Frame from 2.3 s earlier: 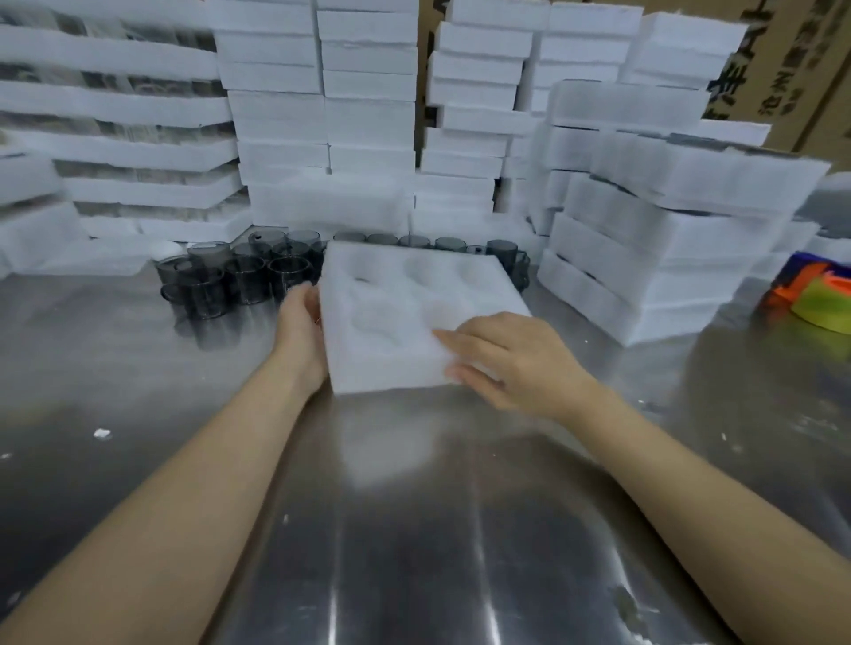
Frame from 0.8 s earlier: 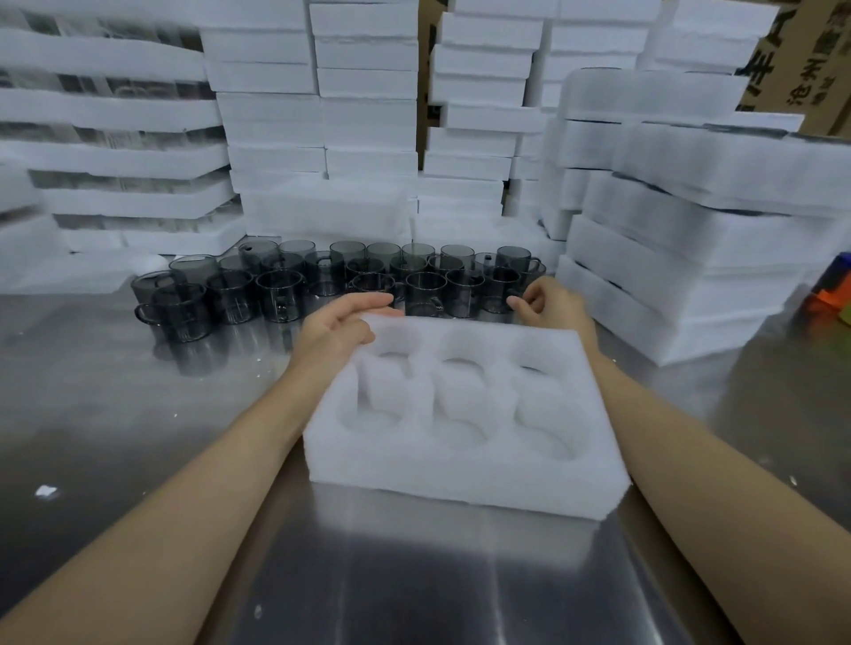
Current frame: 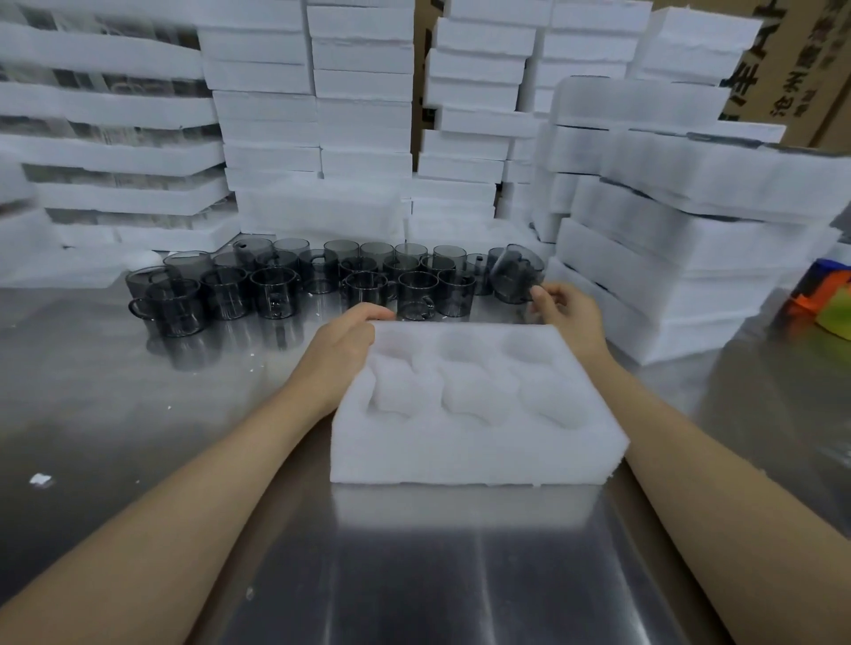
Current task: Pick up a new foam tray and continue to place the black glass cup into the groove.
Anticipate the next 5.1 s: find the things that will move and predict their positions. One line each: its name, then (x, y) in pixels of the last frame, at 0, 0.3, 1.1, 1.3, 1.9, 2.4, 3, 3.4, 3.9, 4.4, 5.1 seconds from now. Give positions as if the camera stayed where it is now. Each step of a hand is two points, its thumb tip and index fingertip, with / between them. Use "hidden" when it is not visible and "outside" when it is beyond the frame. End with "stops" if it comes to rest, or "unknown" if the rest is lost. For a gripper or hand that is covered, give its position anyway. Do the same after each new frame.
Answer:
white foam tray with six grooves: (472, 399) (487, 389) (504, 398) stops
black glass cup: (515, 274) (574, 220) (420, 308) (423, 308) (422, 313) (420, 313) (420, 313) (420, 313) (413, 318) (426, 299) (425, 313)
left hand: (372, 329)/(401, 317) (378, 316)/(392, 306) (437, 336)/(416, 262) (439, 340)/(421, 265) (437, 349)/(425, 277) (437, 353)/(419, 282) (437, 355)/(417, 282) (437, 354)/(417, 281) (432, 353)/(415, 286) (448, 349)/(427, 280) (462, 330)/(447, 282)
right hand: (536, 290)/(533, 300) (586, 254)/(583, 263) (461, 322)/(460, 319) (461, 325)/(458, 324) (461, 333)/(457, 330) (459, 335)/(455, 332) (458, 336)/(453, 334) (459, 335)/(454, 333) (456, 340)/(452, 334) (473, 310)/(463, 305) (456, 325)/(439, 340)

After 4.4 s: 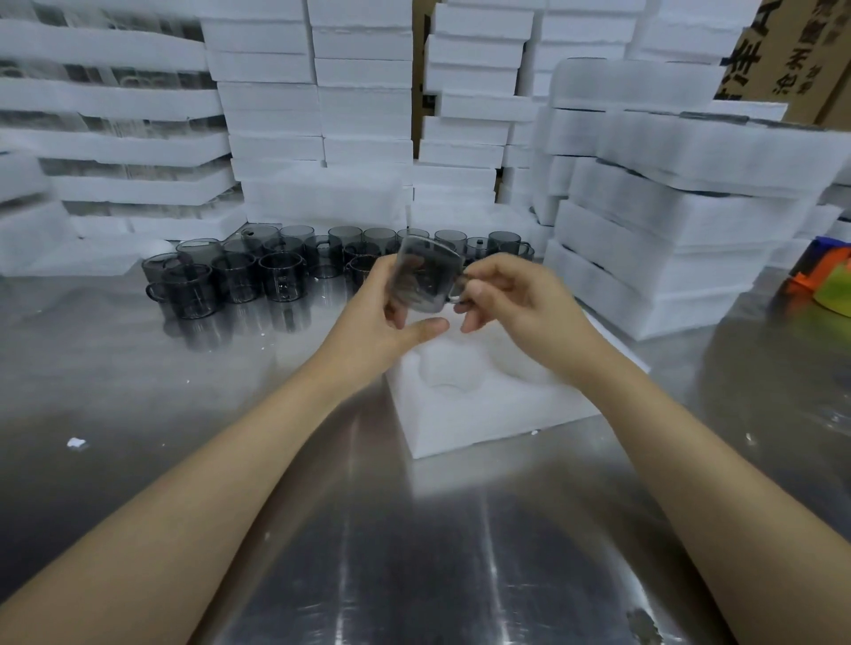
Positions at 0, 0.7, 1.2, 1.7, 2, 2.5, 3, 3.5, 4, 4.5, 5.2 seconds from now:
black glass cup: (425, 275) (424, 289) (422, 299) (420, 305) (420, 306) (418, 308) (417, 308) (429, 286) (431, 283) (223, 299) (157, 315)
left hand: (447, 322)/(426, 258) (459, 302)/(445, 258) (444, 287)/(447, 275) (435, 301)/(451, 279) (435, 303)/(448, 283) (426, 313)/(447, 287) (407, 323)/(445, 285) (396, 270)/(400, 259) (418, 252)/(414, 243) (262, 297)/(207, 266) (323, 251)/(315, 236)
right hand: (470, 285)/(460, 280) (455, 300)/(439, 314) (450, 305)/(435, 317) (447, 307)/(435, 319) (447, 308)/(438, 322) (447, 307)/(439, 321) (446, 307)/(438, 317) (460, 302)/(431, 294) (471, 281)/(449, 266) (467, 281)/(436, 249) (448, 302)/(432, 308)

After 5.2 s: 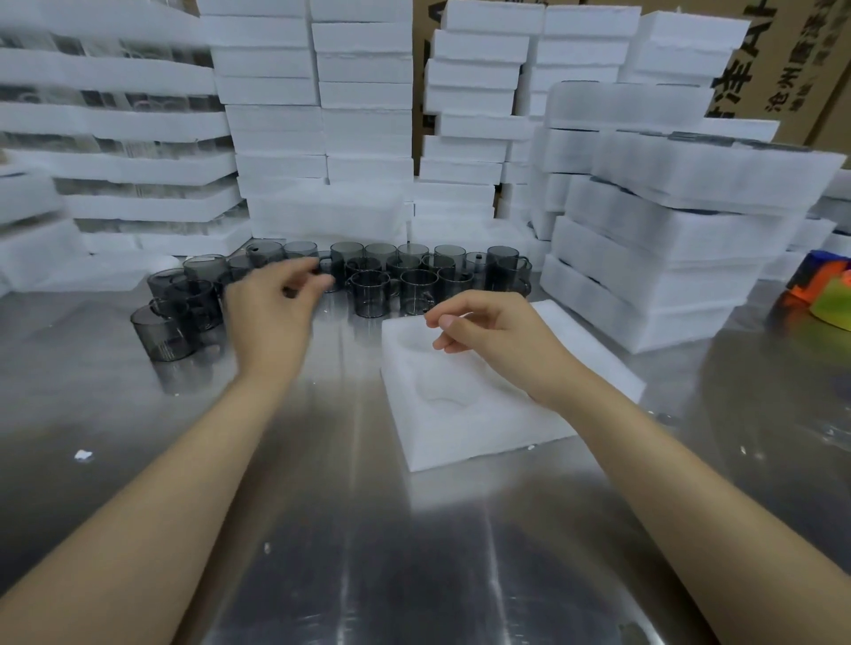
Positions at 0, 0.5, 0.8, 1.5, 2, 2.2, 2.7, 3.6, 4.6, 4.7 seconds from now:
white foam tray with six grooves: (499, 383) (499, 381) (451, 363) (433, 358) (448, 365) (451, 369) (487, 367) (527, 380) stops
black glass cup: (513, 278) (513, 278) (513, 278) (513, 278) (509, 280) (511, 281) (485, 247) (456, 282) (443, 324) (446, 327)
left hand: (324, 269)/(316, 254) (415, 353)/(412, 312) (356, 330)/(352, 295) (344, 323)/(339, 290) (356, 331)/(368, 294) (359, 335)/(375, 296) (403, 334)/(396, 293) (449, 345)/(431, 281) (377, 323)/(360, 282) (376, 316)/(364, 269)
right hand: (445, 317)/(429, 323) (544, 311)/(538, 297) (512, 324)/(502, 304) (506, 312)/(502, 298) (523, 282)/(526, 256) (512, 286)/(519, 278) (479, 272)/(490, 259) (439, 300)/(457, 241) (445, 326)/(433, 289) (447, 329)/(436, 309)

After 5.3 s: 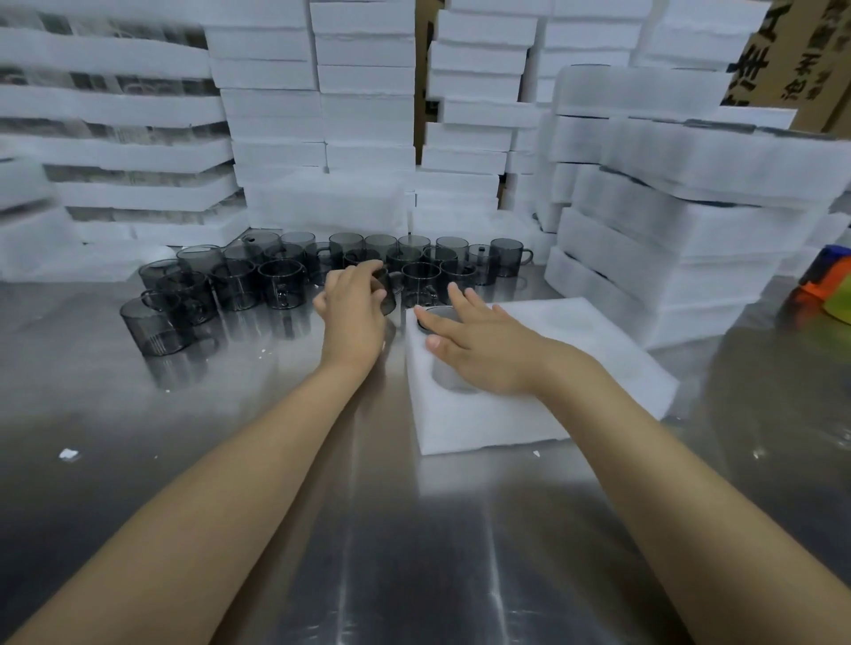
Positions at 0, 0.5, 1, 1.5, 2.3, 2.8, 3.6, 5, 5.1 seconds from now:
black glass cup: (372, 286) (414, 283) (455, 276) (437, 288) (389, 333) (384, 338) (416, 289) (532, 285) (527, 298)
left hand: (367, 290)/(377, 261) (398, 308)/(418, 320) (419, 301)/(409, 259) (436, 337)/(398, 257) (391, 306)/(402, 297) (376, 312)/(401, 312) (331, 274)/(356, 270) (393, 361)/(452, 334) (393, 363)/(452, 334)
right hand: (428, 333)/(414, 303) (431, 318)/(439, 225) (425, 307)/(457, 233) (414, 329)/(437, 249) (407, 364)/(397, 284) (405, 362)/(386, 289) (421, 327)/(425, 254) (521, 269)/(529, 246) (519, 289)/(510, 254)

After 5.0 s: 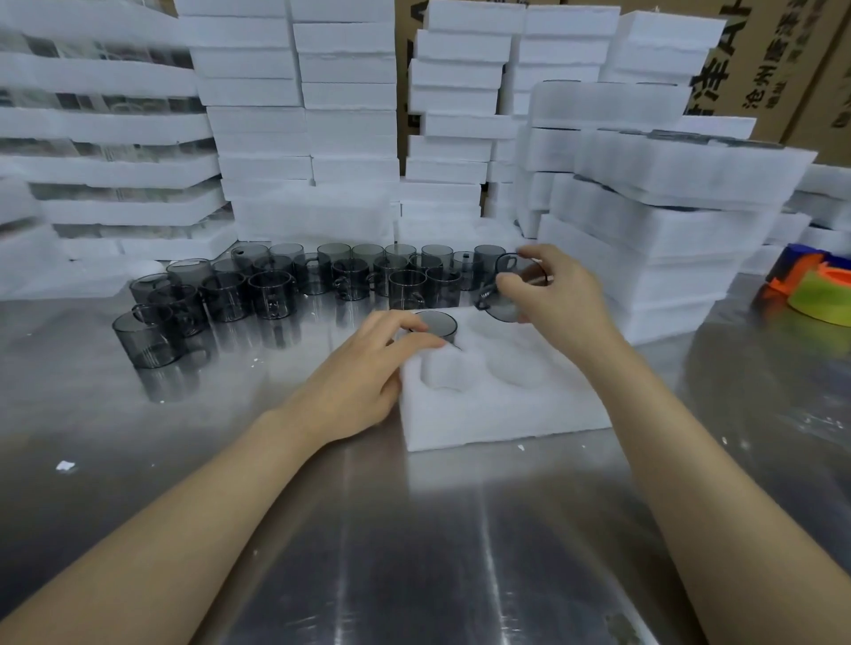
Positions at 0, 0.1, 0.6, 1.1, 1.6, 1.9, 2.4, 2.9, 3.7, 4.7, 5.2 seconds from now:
white foam tray with six grooves: (508, 374) (508, 374) (507, 375) (504, 372) (387, 372) (393, 374) (402, 375) (434, 372) (470, 370) stops
black glass cup: (512, 289) (508, 301) (491, 313) (486, 322) (467, 319) stops
black glass cup: (443, 289) (443, 289) (443, 289) (443, 289) (443, 289) (443, 289) (459, 281) (528, 273) (480, 284) (541, 295) (524, 304)
left hand: (382, 365)/(438, 337) (382, 367)/(438, 337) (429, 349)/(436, 343) (421, 348)/(430, 341) (265, 288)/(284, 301) (271, 298)/(287, 294) (276, 306)/(287, 316) (318, 299)/(320, 324) (388, 343)/(399, 310) (381, 343)/(405, 320) (379, 344)/(404, 325)
right hand: (501, 274)/(508, 252) (499, 293)/(491, 260) (492, 326)/(465, 281) (455, 349)/(469, 307) (542, 289)/(522, 275) (466, 295)/(462, 280) (472, 299)/(475, 293) (509, 295)/(547, 248) (465, 306)/(483, 245) (515, 270)/(559, 277) (484, 312)/(539, 308)

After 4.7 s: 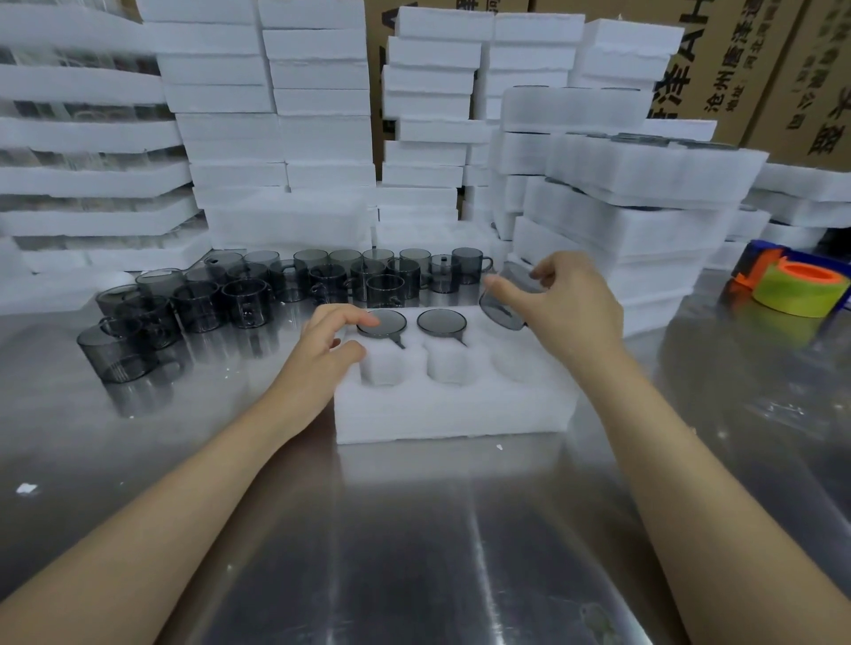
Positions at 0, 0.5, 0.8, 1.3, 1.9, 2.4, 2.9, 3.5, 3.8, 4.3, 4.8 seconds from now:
white foam tray with six grooves: (452, 372) (451, 373) (451, 372) (453, 371) (452, 369) (453, 370) (453, 370) (451, 367) (440, 339) stops
black glass cup: (512, 295) (496, 305) (498, 306) (495, 311) (495, 318) (493, 322) (487, 321) (484, 305) stops
black glass cup: (328, 283) (328, 283) (328, 283) (328, 283) (328, 283) (328, 283) (328, 287) (340, 253) (330, 274) (385, 293) (370, 309)
left hand: (358, 349)/(381, 324) (357, 349)/(381, 329) (365, 348)/(384, 332) (341, 322)/(360, 318) (345, 321)/(358, 315) (337, 320)/(350, 315) (346, 276)/(334, 269) (352, 273)/(347, 229) (339, 302)/(329, 284) (386, 321)/(356, 251) (399, 326)/(352, 269)
right hand: (488, 271)/(532, 277) (461, 314)/(514, 308) (473, 302)/(508, 282) (484, 309)/(487, 279) (517, 313)/(518, 294) (478, 337)/(475, 304) (452, 351)/(473, 309) (457, 348)/(473, 311) (465, 291)/(477, 291) (399, 334)/(407, 263) (408, 317)/(414, 274)

